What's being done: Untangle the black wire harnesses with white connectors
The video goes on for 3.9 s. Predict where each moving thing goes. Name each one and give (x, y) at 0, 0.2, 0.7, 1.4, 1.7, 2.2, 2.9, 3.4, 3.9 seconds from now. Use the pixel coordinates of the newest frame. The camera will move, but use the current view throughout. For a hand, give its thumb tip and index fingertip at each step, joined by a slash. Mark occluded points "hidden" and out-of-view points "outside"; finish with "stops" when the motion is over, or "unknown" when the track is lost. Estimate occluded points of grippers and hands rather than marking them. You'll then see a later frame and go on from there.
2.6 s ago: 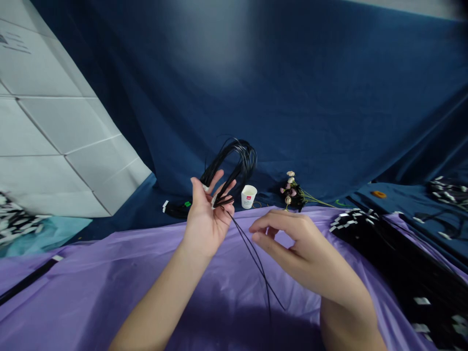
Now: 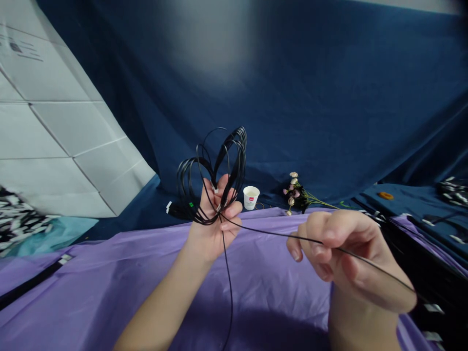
black wire harness with white connectors: (217, 177) (217, 180) (207, 186) (239, 185) (249, 191) (259, 200) (268, 215) (269, 221) (271, 228)
left hand: (210, 181)/(226, 176) (208, 184)/(226, 173) (209, 188)/(228, 177) (211, 182)/(236, 180) (211, 179)/(238, 182) (215, 179)/(244, 187) (223, 181)/(256, 200) (231, 187)/(262, 214) (240, 193)/(263, 222)
right hand: (339, 262)/(334, 246) (348, 230)/(339, 227) (337, 187)/(328, 189) (357, 234)/(342, 225) (338, 247)/(329, 254) (327, 250)/(317, 253) (295, 207)/(291, 208) (287, 215)/(282, 219) (290, 218)/(286, 219)

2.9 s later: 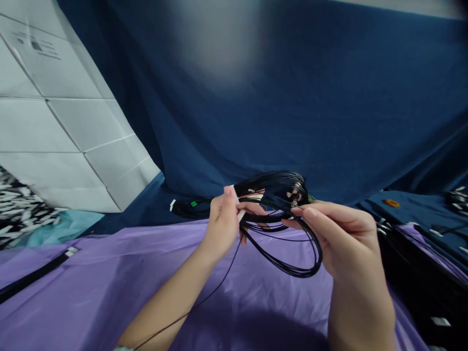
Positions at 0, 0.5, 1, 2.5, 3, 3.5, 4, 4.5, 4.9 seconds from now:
black wire harness with white connectors: (276, 216) (277, 222) (279, 230) (279, 236) stops
left hand: (232, 181)/(263, 201) (241, 188)/(269, 216) (249, 194)/(270, 223) (249, 191)/(272, 225) (246, 191)/(272, 224) (247, 191)/(272, 223) (247, 191)/(272, 223) stops
right hand: (305, 210)/(300, 211) (296, 218)/(290, 221) (299, 221)/(294, 221) (299, 224)/(294, 226) (299, 225)/(294, 224) (299, 226)/(296, 223) (299, 227)/(297, 235) (300, 224)/(296, 228) (299, 230)/(297, 239)

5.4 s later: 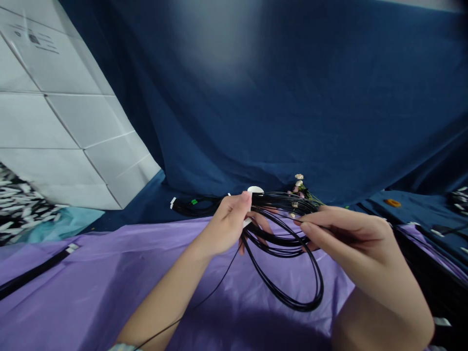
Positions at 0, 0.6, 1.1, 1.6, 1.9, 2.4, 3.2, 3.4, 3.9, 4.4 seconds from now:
black wire harness with white connectors: (282, 240) (282, 241) (283, 242) (283, 242) (283, 242) (283, 243) (281, 245) (282, 247) (280, 248) (274, 246)
left hand: (254, 191)/(274, 220) (253, 191)/(272, 227) (253, 192)/(269, 230) (254, 192)/(271, 232) (254, 193)/(267, 232) (254, 191)/(272, 231) stops
right hand: (304, 227)/(299, 237) (305, 229)/(302, 236) (305, 229)/(302, 236) (305, 229)/(302, 234) (305, 230)/(301, 231) (303, 228)/(299, 230) (297, 228)/(289, 224) (290, 228)/(282, 221) (281, 228)/(273, 220) (275, 226)/(271, 223)

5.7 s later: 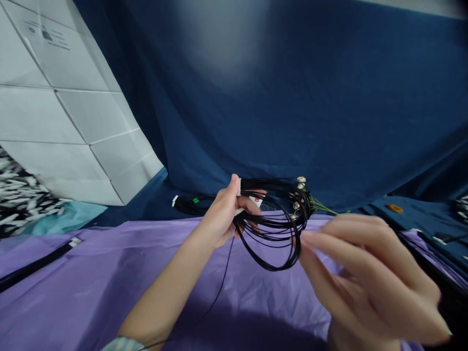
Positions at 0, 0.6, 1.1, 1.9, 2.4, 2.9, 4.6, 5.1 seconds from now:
black wire harness with white connectors: (269, 219) (266, 204) (261, 193) (281, 225) (282, 235) (285, 238) (285, 196) (221, 233)
left hand: (239, 173)/(262, 198) (229, 171)/(253, 187) (220, 168)/(248, 193) (254, 183)/(268, 214) (264, 192)/(278, 225) (269, 194)/(280, 231) (234, 168)/(248, 189) unknown
right hand: (307, 244)/(304, 247) (264, 275)/(231, 270) (311, 242)/(302, 246) (317, 212)/(320, 208) (288, 218)/(282, 218) (294, 216)/(288, 227) (276, 200)/(280, 208) (217, 243)/(232, 240)

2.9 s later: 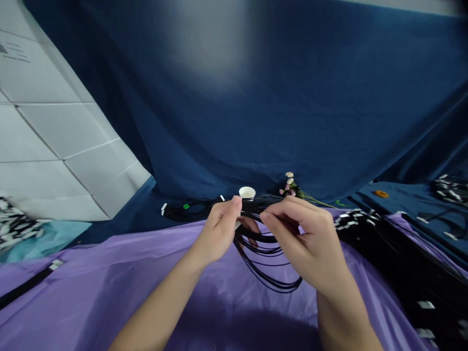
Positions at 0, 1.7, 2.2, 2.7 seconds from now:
black wire harness with white connectors: (262, 237) (261, 195) (206, 238) (230, 224)
left hand: (244, 195)/(260, 230) (205, 172)/(226, 191) unknown
right hand: (269, 214)/(264, 226) (252, 200)/(259, 207) (202, 249)/(218, 244) (228, 227)/(231, 228)

